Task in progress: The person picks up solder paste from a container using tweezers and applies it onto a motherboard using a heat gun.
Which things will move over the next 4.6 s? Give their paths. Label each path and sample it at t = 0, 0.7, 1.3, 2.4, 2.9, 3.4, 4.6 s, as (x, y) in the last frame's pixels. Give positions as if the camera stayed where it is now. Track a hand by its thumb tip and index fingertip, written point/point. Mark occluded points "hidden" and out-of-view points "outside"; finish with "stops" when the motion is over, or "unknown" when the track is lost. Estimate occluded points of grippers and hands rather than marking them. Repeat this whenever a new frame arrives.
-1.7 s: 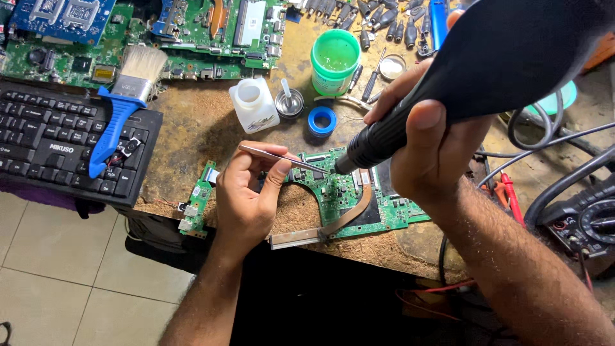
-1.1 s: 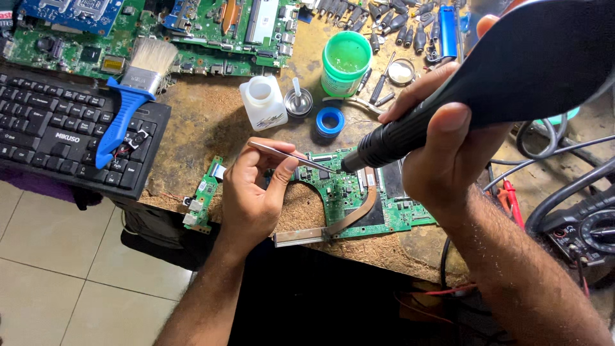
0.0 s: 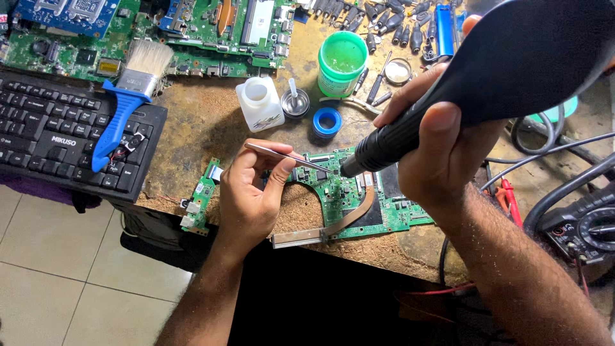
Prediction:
black heat gun: (473, 82) (483, 78) (490, 79) (490, 83) (492, 86) (486, 87) (495, 86)
right hand: (440, 108)/(434, 42) (454, 103)/(462, 25) (460, 104)/(488, 27) (460, 112)/(488, 28) (461, 110)/(481, 26) (455, 111)/(472, 29) (449, 110)/(458, 36)

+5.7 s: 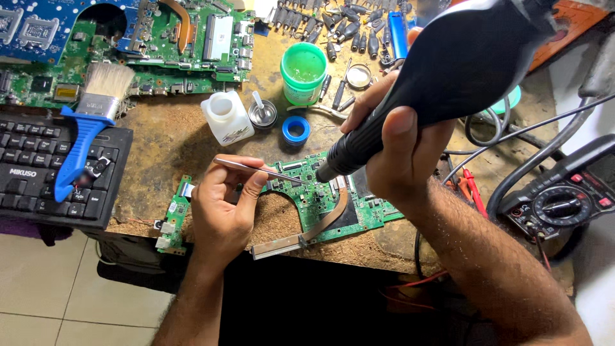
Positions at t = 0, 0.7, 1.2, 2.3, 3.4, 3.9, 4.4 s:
black heat gun: (430, 86) (429, 85) (428, 84) (505, 172) (505, 210) stops
right hand: (397, 109)/(407, 36) (397, 111)/(385, 49) (397, 112)/(376, 62) (501, 203)/(516, 103) (535, 244)/(558, 160) stops

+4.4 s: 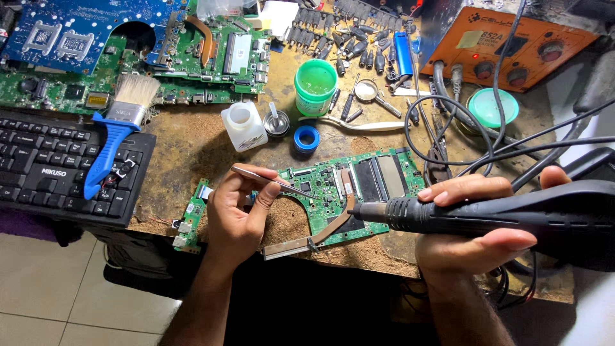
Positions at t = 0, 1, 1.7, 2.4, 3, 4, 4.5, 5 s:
black heat gun: (504, 214) (505, 210) (420, 95) (432, 99) (427, 109) (417, 113) stops
left hand: (278, 184)/(276, 179) (278, 184)/(277, 180) (270, 173)/(267, 169) (279, 175)/(277, 171) stops
right hand: (531, 246)/(552, 170) (525, 235)/(540, 160) (383, 117)/(395, 56) (397, 121)/(406, 70) (394, 129)/(405, 68) (384, 137)/(390, 78) (385, 138)/(392, 76) (384, 137)/(394, 75)

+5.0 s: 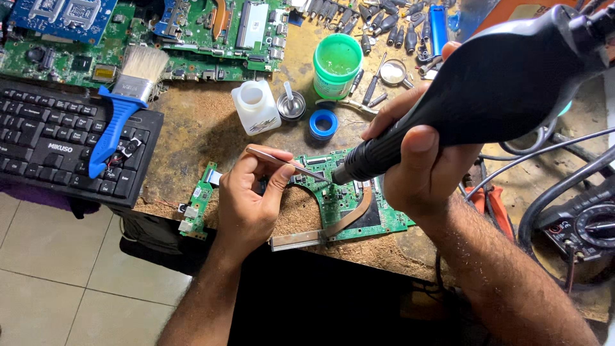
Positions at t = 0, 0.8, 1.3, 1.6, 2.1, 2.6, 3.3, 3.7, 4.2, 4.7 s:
black heat gun: (461, 102) (465, 96) (467, 94) (467, 93) (466, 97) (466, 97) (476, 97) stops
metal tweezers: (286, 163) (295, 167) (295, 167) (297, 168) (294, 168) (294, 170) (289, 181) (296, 181) stops
left hand: (291, 165)/(291, 161) (297, 168)/(294, 163) (299, 168)/(295, 164) (300, 168)/(297, 164) (296, 170)/(294, 166) (297, 171)/(295, 168) (295, 185)/(291, 175) (299, 186)/(297, 176) stops
right hand: (418, 128)/(435, 52) (430, 122)/(454, 41) (430, 121)/(460, 44) (430, 121)/(456, 42) (430, 123)/(445, 50) (429, 123)/(443, 51) (444, 123)/(414, 90) (445, 122)/(443, 45) (442, 123)/(415, 84) (440, 122)/(461, 41)

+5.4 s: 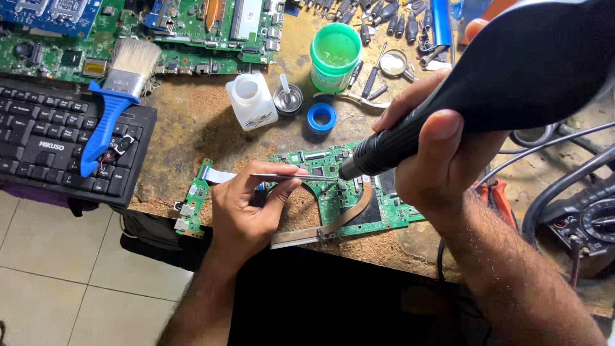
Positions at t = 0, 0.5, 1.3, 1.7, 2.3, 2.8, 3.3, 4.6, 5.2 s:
metal tweezers: (293, 177) (293, 177) (291, 177) (292, 176) (291, 176) (291, 176) (292, 175) (280, 180) (286, 182)
right hand: (439, 118)/(404, 78) (441, 116)/(469, 27) (441, 118)/(464, 29) (442, 117)/(463, 31) (442, 115)/(459, 32) (442, 118)/(465, 30) (442, 118)/(425, 56) (458, 111)/(482, 28) (467, 116)/(484, 34)

